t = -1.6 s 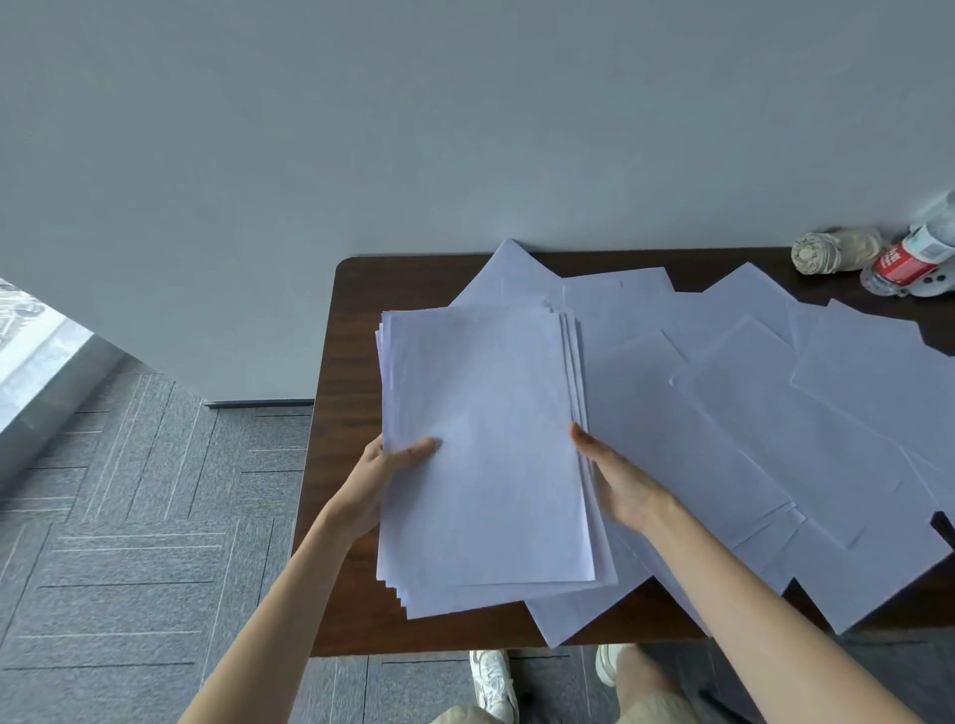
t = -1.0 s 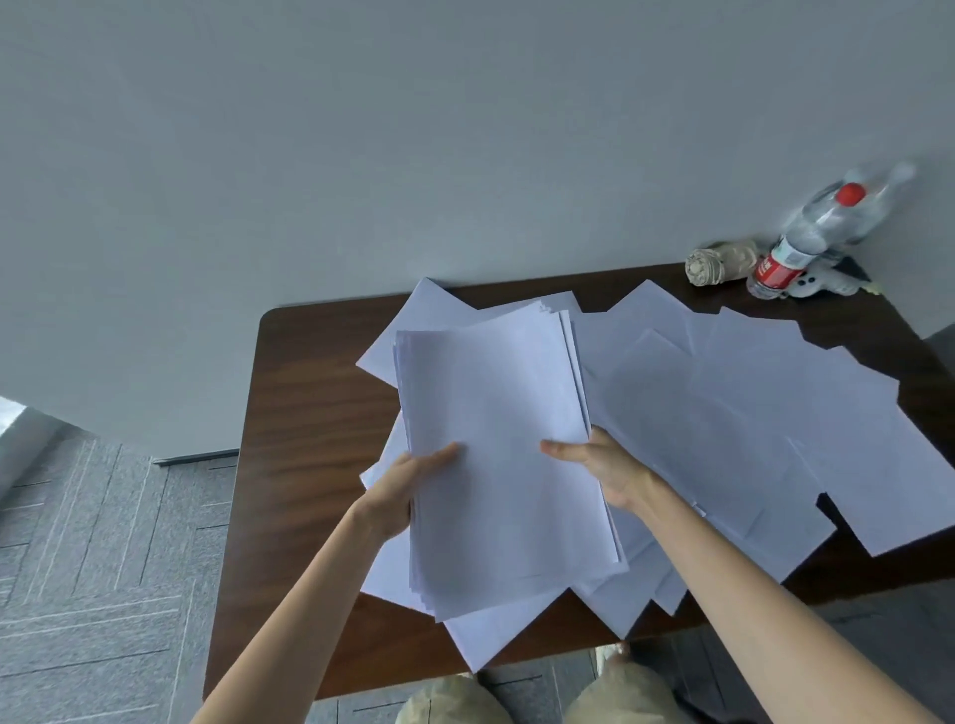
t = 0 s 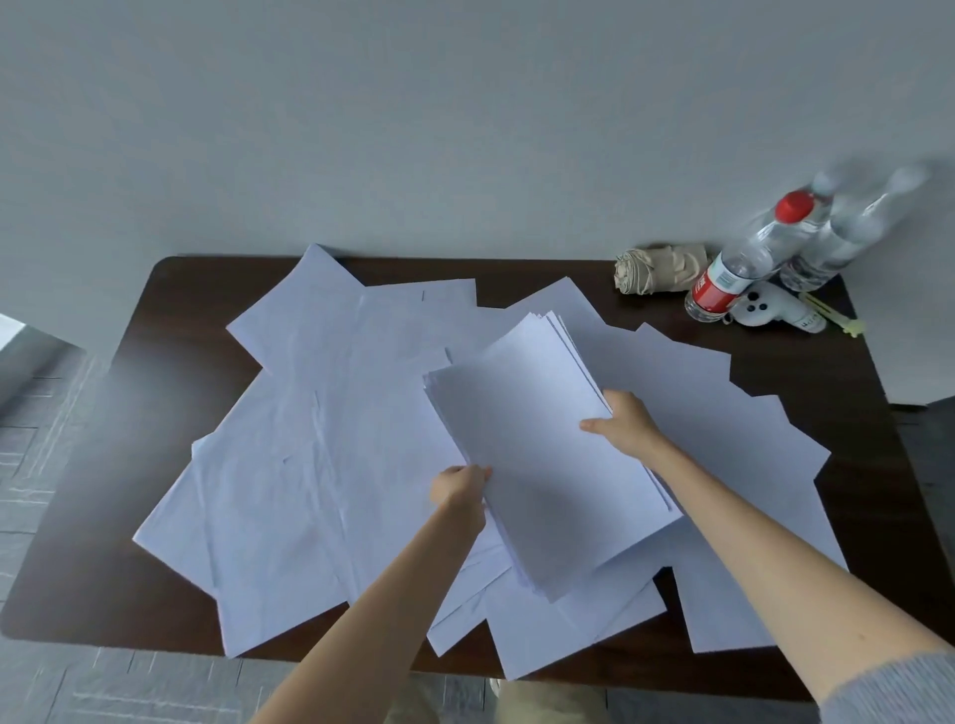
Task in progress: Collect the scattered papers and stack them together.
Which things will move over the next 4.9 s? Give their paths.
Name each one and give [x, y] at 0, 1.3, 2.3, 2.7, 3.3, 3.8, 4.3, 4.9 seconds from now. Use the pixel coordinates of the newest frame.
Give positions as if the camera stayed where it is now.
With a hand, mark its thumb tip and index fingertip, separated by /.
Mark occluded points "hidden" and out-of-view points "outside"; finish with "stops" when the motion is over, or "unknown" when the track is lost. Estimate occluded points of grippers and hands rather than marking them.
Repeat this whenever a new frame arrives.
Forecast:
stack of white papers: [549, 448] [521, 435] [503, 435] [478, 437] [473, 450] [480, 442] [456, 436] [446, 452]
white paper sheet: [716, 440] [686, 452] [683, 438] [640, 358] [513, 430] [479, 438] hidden hidden
left hand: [491, 476]/[483, 473] [473, 437]/[481, 424] [457, 437]/[465, 424] [430, 441]/[433, 428] [418, 417]/[430, 426] [438, 440]/[447, 448] [411, 443]/[419, 445] [336, 479]/[316, 489]
right hand: [584, 424]/[595, 423] [691, 423]/[727, 394] [718, 389]/[719, 401] [731, 315]/[722, 324] [581, 402]/[589, 414] [554, 420]/[549, 418] [498, 422]/[502, 413] [491, 438]/[484, 416]

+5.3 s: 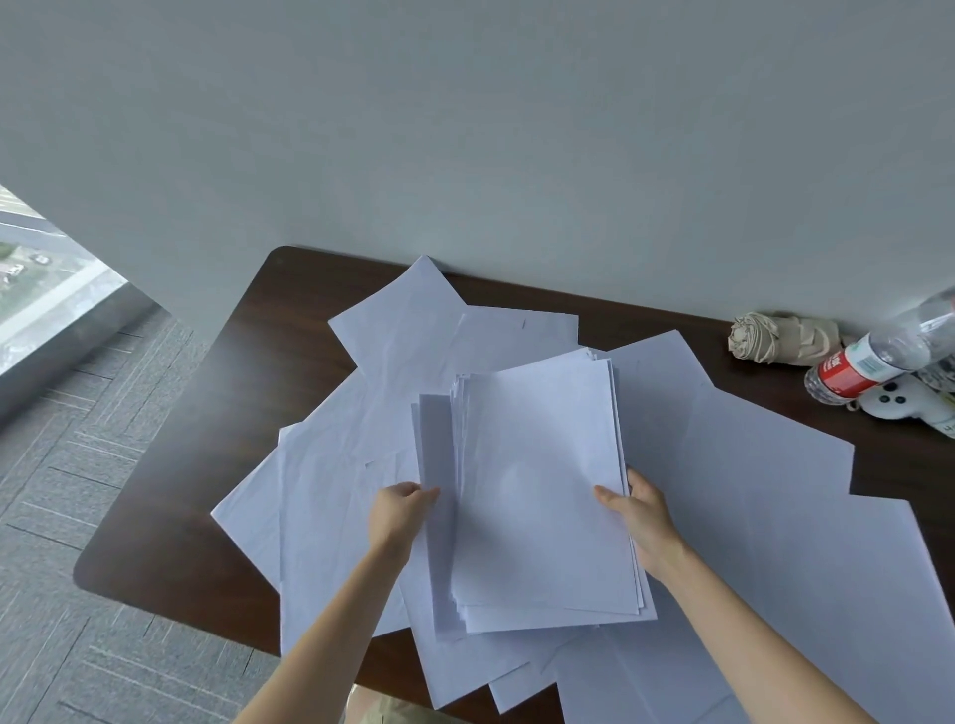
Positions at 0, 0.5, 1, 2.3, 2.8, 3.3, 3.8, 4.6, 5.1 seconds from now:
stack of white papers: [543, 493] [535, 493] [502, 497] [428, 508] [500, 505] [509, 493] [539, 481] [552, 465] [530, 467]
white paper sheet: [485, 660] [485, 660] [485, 660] [540, 513] hidden hidden hidden hidden hidden
white paper sheet: hidden hidden hidden hidden hidden [399, 424] [413, 405] [417, 392] [414, 440]
left hand: [434, 495]/[413, 506] [433, 470]/[432, 486] [459, 492]/[456, 474] [372, 520]/[369, 499] [446, 506]/[443, 487] [377, 489]/[363, 490] [415, 485]/[406, 484] [364, 440]/[365, 421] [375, 482]/[375, 488]
right hand: [595, 492]/[593, 468] [590, 495]/[588, 471] [559, 502]/[557, 478] [572, 529]/[588, 540] [560, 507]/[563, 519] [566, 526]/[560, 505] [594, 514]/[590, 492] [603, 502]/[601, 482] [584, 504]/[583, 482]

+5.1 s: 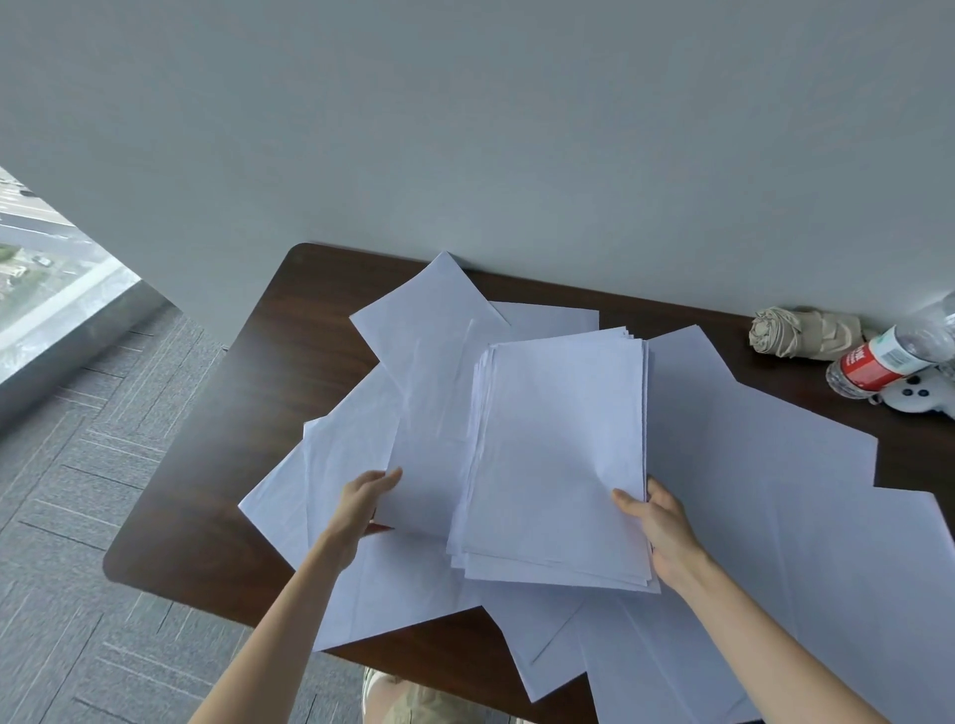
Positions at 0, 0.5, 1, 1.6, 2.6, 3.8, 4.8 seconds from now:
stack of white papers: [557, 460] [508, 433] [477, 440] [444, 427] [427, 424] [420, 416] [413, 421]
white paper sheet: [440, 433] [409, 449] hidden hidden hidden hidden hidden
white paper sheet: hidden hidden [570, 387] [570, 387] [540, 368] [521, 285] [372, 396]
left hand: [402, 474]/[401, 481] [397, 457]/[417, 483] [431, 479]/[432, 485] [389, 468]/[390, 462] [364, 458]/[371, 450] [378, 467]/[382, 458] [381, 470]/[386, 457]
right hand: [612, 496]/[610, 474] [564, 465]/[562, 445] [528, 468]/[529, 449] [611, 458]/[621, 443] [566, 394]/[579, 356] [642, 319]/[640, 318] [504, 440]/[506, 443]

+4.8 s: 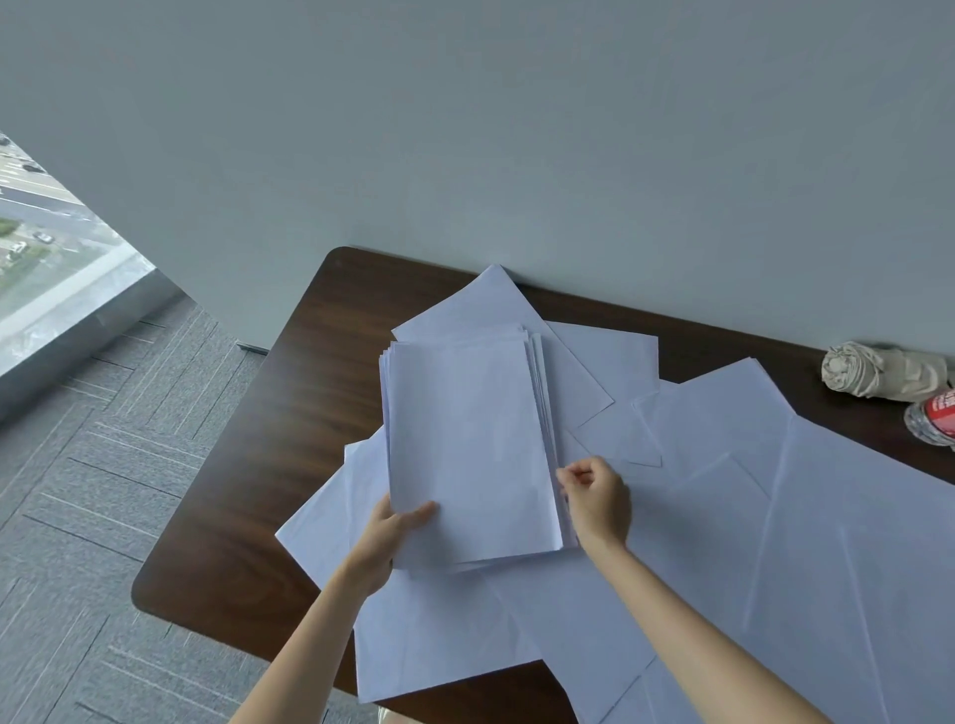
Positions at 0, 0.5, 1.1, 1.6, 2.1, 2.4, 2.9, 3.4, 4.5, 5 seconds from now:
stack of white papers: [469, 451] [471, 449] [471, 455] [514, 493] [514, 494] [479, 541] [446, 555] [413, 531] [410, 520] [400, 519]
white paper sheet: [575, 605] [580, 589] [589, 503] [607, 512] hidden hidden hidden hidden hidden hidden
white paper sheet: [433, 605] [433, 605] [433, 605] [433, 605] [433, 605] [368, 584] [350, 588] hidden hidden hidden
left hand: [438, 506]/[437, 488] [439, 508]/[436, 489] [431, 518]/[426, 501] [468, 549]/[462, 524] [396, 523]/[398, 533] [352, 533]/[353, 546] [377, 549]/[368, 576] [354, 523]/[355, 488] [355, 477]/[341, 464] [340, 485]/[329, 481]
right hand: [566, 476]/[568, 479] [591, 488]/[606, 488] [600, 441]/[596, 447] [587, 466]/[576, 473] [584, 524]/[580, 492] [549, 546]/[540, 515] [508, 555]/[514, 521] [477, 544]/[482, 526] [449, 564]/[473, 559] [447, 571]/[454, 568]

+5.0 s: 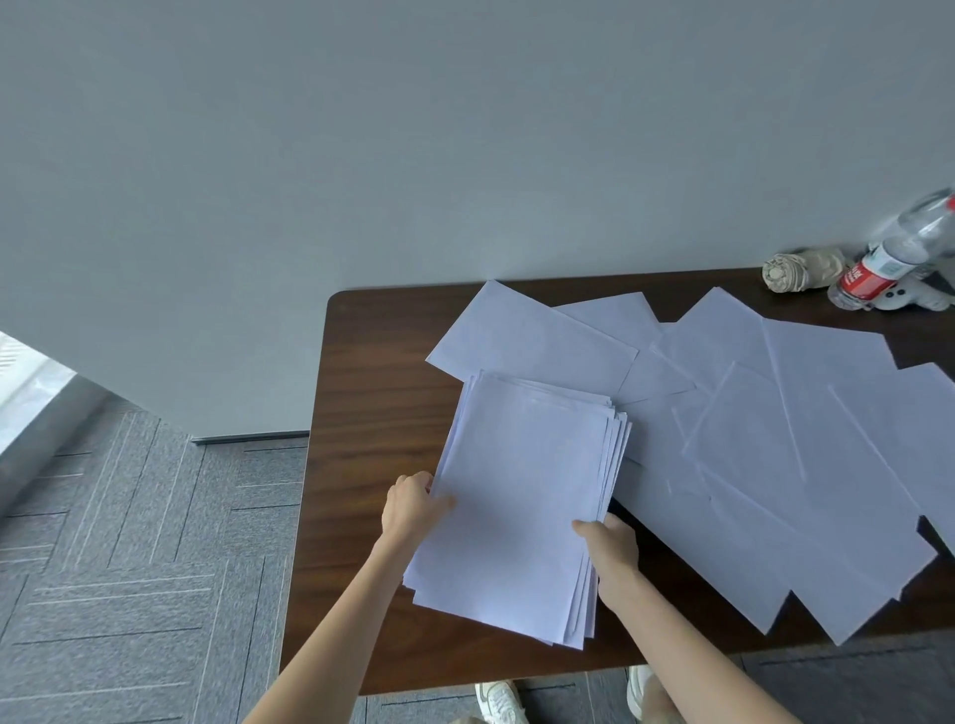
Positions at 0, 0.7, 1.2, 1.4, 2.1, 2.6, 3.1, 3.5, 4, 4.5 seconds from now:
stack of white papers: [516, 508] [516, 505] [489, 488] [469, 480] [477, 479] [476, 481] [478, 484] [483, 489] [483, 497] [489, 499]
white paper sheet: [530, 351] [530, 351] [530, 351] [530, 351] [530, 356] [533, 356] [537, 347] [606, 288] [536, 452] [489, 493]
left hand: [448, 501]/[433, 502] [458, 489]/[465, 497] [432, 503]/[437, 468] [418, 495]/[421, 458] [420, 496]/[417, 469] [428, 483]/[422, 487] [426, 488]/[422, 484] [436, 509]/[431, 506] [442, 509]/[449, 524] [446, 523]/[453, 540]
right hand: [579, 533]/[578, 531] [579, 534]/[577, 529] [566, 514]/[561, 510] [579, 480]/[574, 474] [594, 357]/[610, 336] [594, 362]/[613, 346] [611, 332]/[615, 337] [681, 322]/[680, 338] [603, 492]/[599, 499] [550, 545]/[560, 566]

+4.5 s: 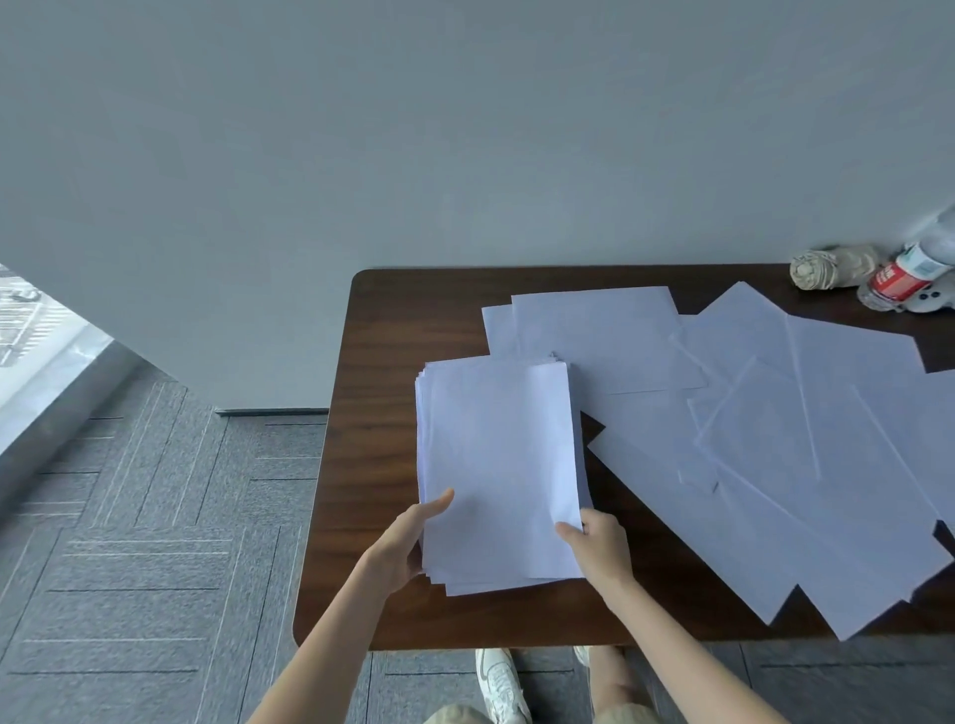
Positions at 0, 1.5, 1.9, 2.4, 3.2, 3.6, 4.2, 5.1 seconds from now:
stack of white papers: [500, 475] [502, 350] [481, 365] [483, 371] [476, 356] [525, 369] [593, 405] [646, 385]
white paper sheet: [600, 340] [600, 340] [609, 339] [621, 326] [660, 254] [641, 361] hidden hidden
left hand: [457, 494]/[463, 511] [492, 387]/[481, 397] [472, 411]/[467, 411] [479, 414]/[470, 417] [469, 407]/[465, 405] [508, 418]/[507, 414] [569, 436]/[565, 435] [612, 388]/[608, 391]
right hand: [558, 522]/[567, 543] [654, 320]/[650, 316] [621, 326]/[617, 288] [626, 279]/[633, 278] [703, 210]/[697, 220] [682, 359]/[699, 372] [669, 382]/[657, 397] [711, 408]/[703, 385]

